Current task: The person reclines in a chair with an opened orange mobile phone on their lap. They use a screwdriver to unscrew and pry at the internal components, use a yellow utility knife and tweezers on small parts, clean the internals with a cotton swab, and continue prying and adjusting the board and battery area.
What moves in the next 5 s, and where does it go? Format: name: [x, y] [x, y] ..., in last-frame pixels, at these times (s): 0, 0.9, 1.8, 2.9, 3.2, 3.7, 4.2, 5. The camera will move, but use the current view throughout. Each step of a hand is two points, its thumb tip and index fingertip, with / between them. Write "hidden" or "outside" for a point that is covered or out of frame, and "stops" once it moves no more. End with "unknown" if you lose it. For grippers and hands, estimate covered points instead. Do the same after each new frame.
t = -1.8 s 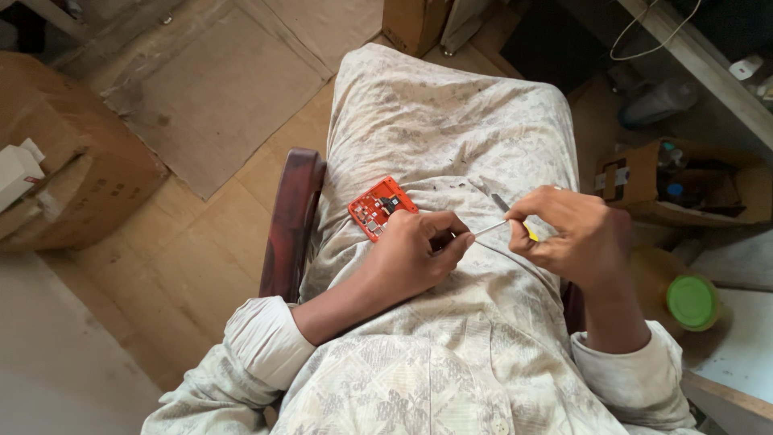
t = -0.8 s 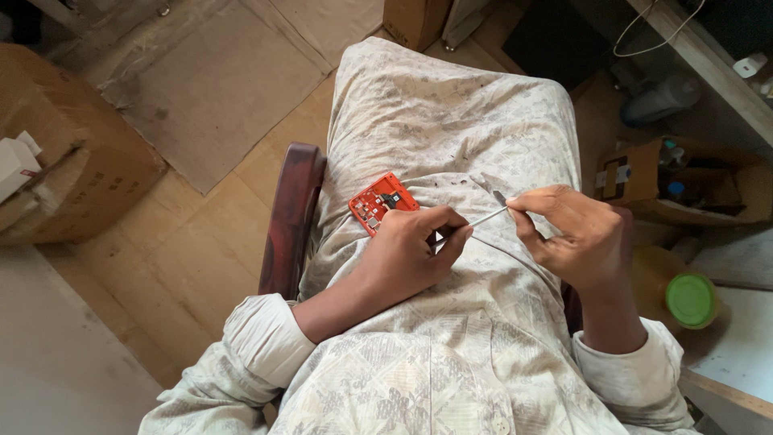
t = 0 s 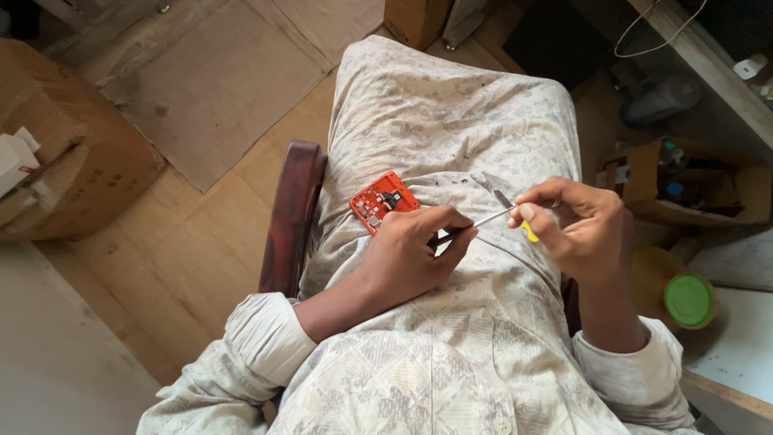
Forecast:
thin metal pry tool: [477, 225] [475, 223] [469, 220] [465, 208] [462, 208] [464, 210] [466, 221] [466, 221]
yellow-handled tool with dark tip: [524, 225] [524, 225] [524, 225] [528, 221] [529, 220] [517, 211] [503, 201] [494, 205]
left hand: [472, 236]/[465, 231] [471, 236]/[465, 230] [470, 233]/[471, 218] [469, 215]/[471, 216] [467, 214]/[470, 215] [468, 218]/[469, 221] [472, 231]/[474, 224] [474, 229]/[476, 216]
right hand: [527, 207]/[520, 203] [538, 196]/[529, 208] [545, 198]/[531, 216] [532, 177]/[536, 167] [526, 198]/[524, 182] [532, 202]/[540, 203] [512, 209]/[513, 208] [510, 208]/[516, 211]

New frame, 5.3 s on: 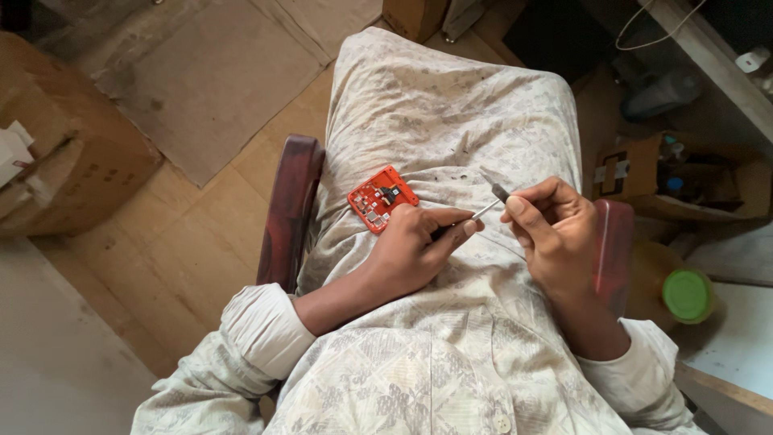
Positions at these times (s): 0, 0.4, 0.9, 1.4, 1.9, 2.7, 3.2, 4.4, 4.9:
left hand: [474, 229]/[476, 222] [471, 224]/[478, 240] [473, 227]/[477, 215] [470, 229]/[475, 213] [470, 232]/[476, 216] [473, 232]/[474, 224] [474, 234]/[474, 249] [458, 211]/[441, 241] [469, 219]/[449, 253]

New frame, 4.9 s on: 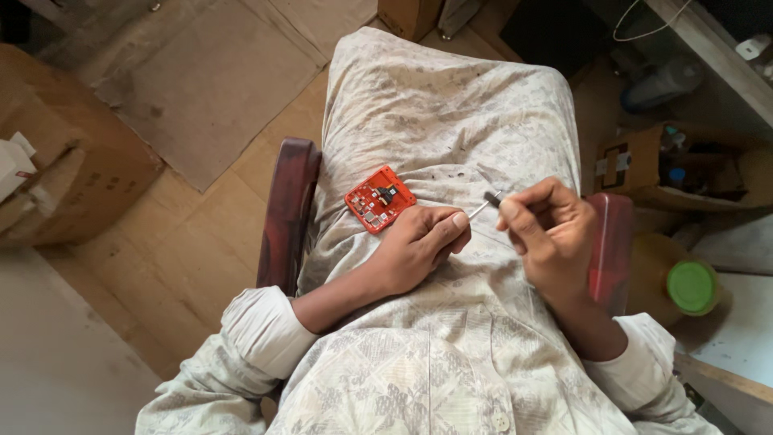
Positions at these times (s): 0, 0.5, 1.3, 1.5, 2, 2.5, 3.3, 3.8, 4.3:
opened orange phone: [379, 198] [379, 198] [379, 198] [379, 198] [379, 198] [379, 198] [379, 198] [393, 199] [400, 183]
thin metal pry tool: [471, 215] [471, 217] [472, 219] [476, 217] [480, 227] [472, 215] [478, 204] [512, 210] [522, 197]
yellow-handled tool with dark tip: [494, 201] [502, 195] [493, 206] [569, 215] [562, 194] [549, 198] hidden hidden hidden
left hand: [467, 216]/[448, 251] [463, 215]/[448, 255] [465, 219]/[447, 254] [469, 220]/[450, 246] [478, 235]/[459, 243] [470, 224]/[460, 228] [478, 218]/[469, 217] [404, 190]/[376, 166] [401, 156]/[388, 159]
right hand: [509, 205]/[513, 208] [513, 202]/[518, 207] [514, 203]/[518, 209] [569, 178]/[556, 172] [527, 202]/[528, 204] [520, 208]/[532, 186] [491, 195]/[476, 194] [512, 183]/[492, 178] [521, 177]/[514, 172]

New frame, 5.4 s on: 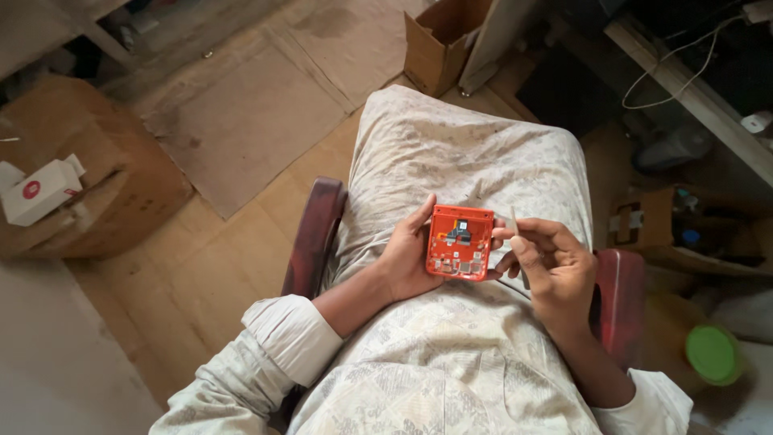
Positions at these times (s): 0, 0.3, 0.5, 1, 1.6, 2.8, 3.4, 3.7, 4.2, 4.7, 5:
thin metal pry tool: [519, 248] [508, 235] [476, 233] [468, 237] [465, 238] [463, 233] [464, 236] [464, 237] [481, 250] [483, 248] [477, 241]
left hand: [430, 191]/[488, 214] [413, 182]/[485, 183] [408, 198]/[475, 187] [415, 216]/[477, 185] [418, 217]/[470, 179] stops
right hand: [518, 241]/[516, 223] [510, 242]/[512, 228] [487, 250]/[486, 235] [474, 256]/[476, 242] [471, 258]/[466, 240] [478, 250]/[471, 234] [480, 258]/[468, 230] [474, 259]/[468, 230] [474, 256]/[482, 237] [480, 255]/[493, 241] [482, 253]/[488, 241]

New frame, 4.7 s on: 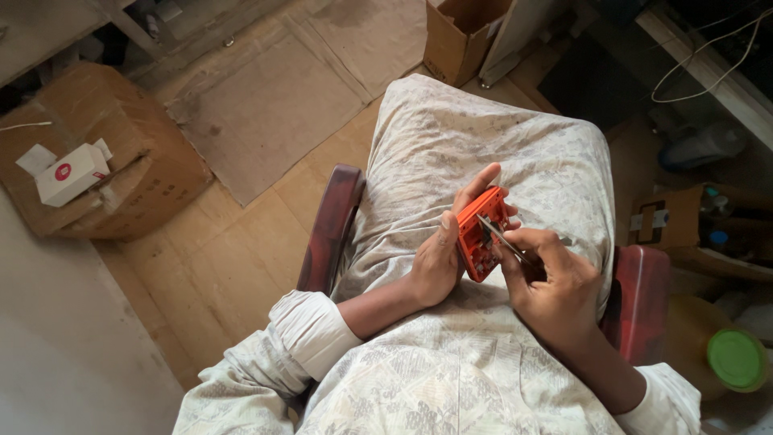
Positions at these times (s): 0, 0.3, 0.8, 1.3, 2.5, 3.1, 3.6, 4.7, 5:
opened orange phone: [482, 233] [481, 232] [481, 232] [482, 233] [481, 229] [463, 259] [458, 274] [461, 283] [460, 282]
thin metal pry tool: [502, 239] [496, 232] [497, 234] [492, 231] [498, 234] [676, 254] [595, 256] [574, 257] [570, 252]
left hand: [439, 212]/[492, 169] [440, 210]/[492, 170] [440, 207]/[490, 167] [439, 208]/[488, 168] [434, 199]/[484, 161] [458, 182]/[521, 241] [476, 197]/[517, 298] [493, 222]/[499, 306] [495, 222]/[502, 302]
right hand: [498, 247]/[512, 232] [501, 245]/[508, 233] [495, 251]/[507, 228] [501, 245]/[507, 236] [509, 245]/[513, 228] [619, 232]/[607, 215] [575, 264]/[560, 255] [530, 263]/[524, 265] [530, 260]/[524, 261]

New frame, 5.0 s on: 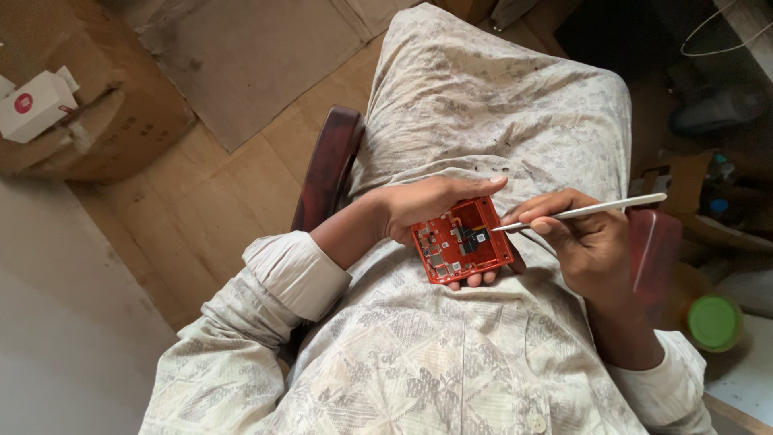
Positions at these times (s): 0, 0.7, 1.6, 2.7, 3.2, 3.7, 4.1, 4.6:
opened orange phone: [460, 239] [462, 240] [460, 239] [456, 222] stops
thin metal pry tool: [580, 213] [577, 208] [578, 216] [558, 196] [555, 198] [548, 192] [549, 188] [594, 203]
left hand: [504, 177]/[502, 261] [505, 177]/[500, 263] [502, 181]/[506, 267] [492, 168]/[490, 242] [492, 167]/[487, 234] [490, 172]/[483, 237] [487, 164]/[484, 231] [493, 164]/[500, 238]
right hand: [536, 220]/[529, 220] [533, 214]/[529, 215] [535, 219]/[530, 222] [523, 198]/[516, 199] [520, 196]/[513, 195] [517, 197]/[508, 199] [519, 192]/[509, 193] [554, 197]/[541, 192]

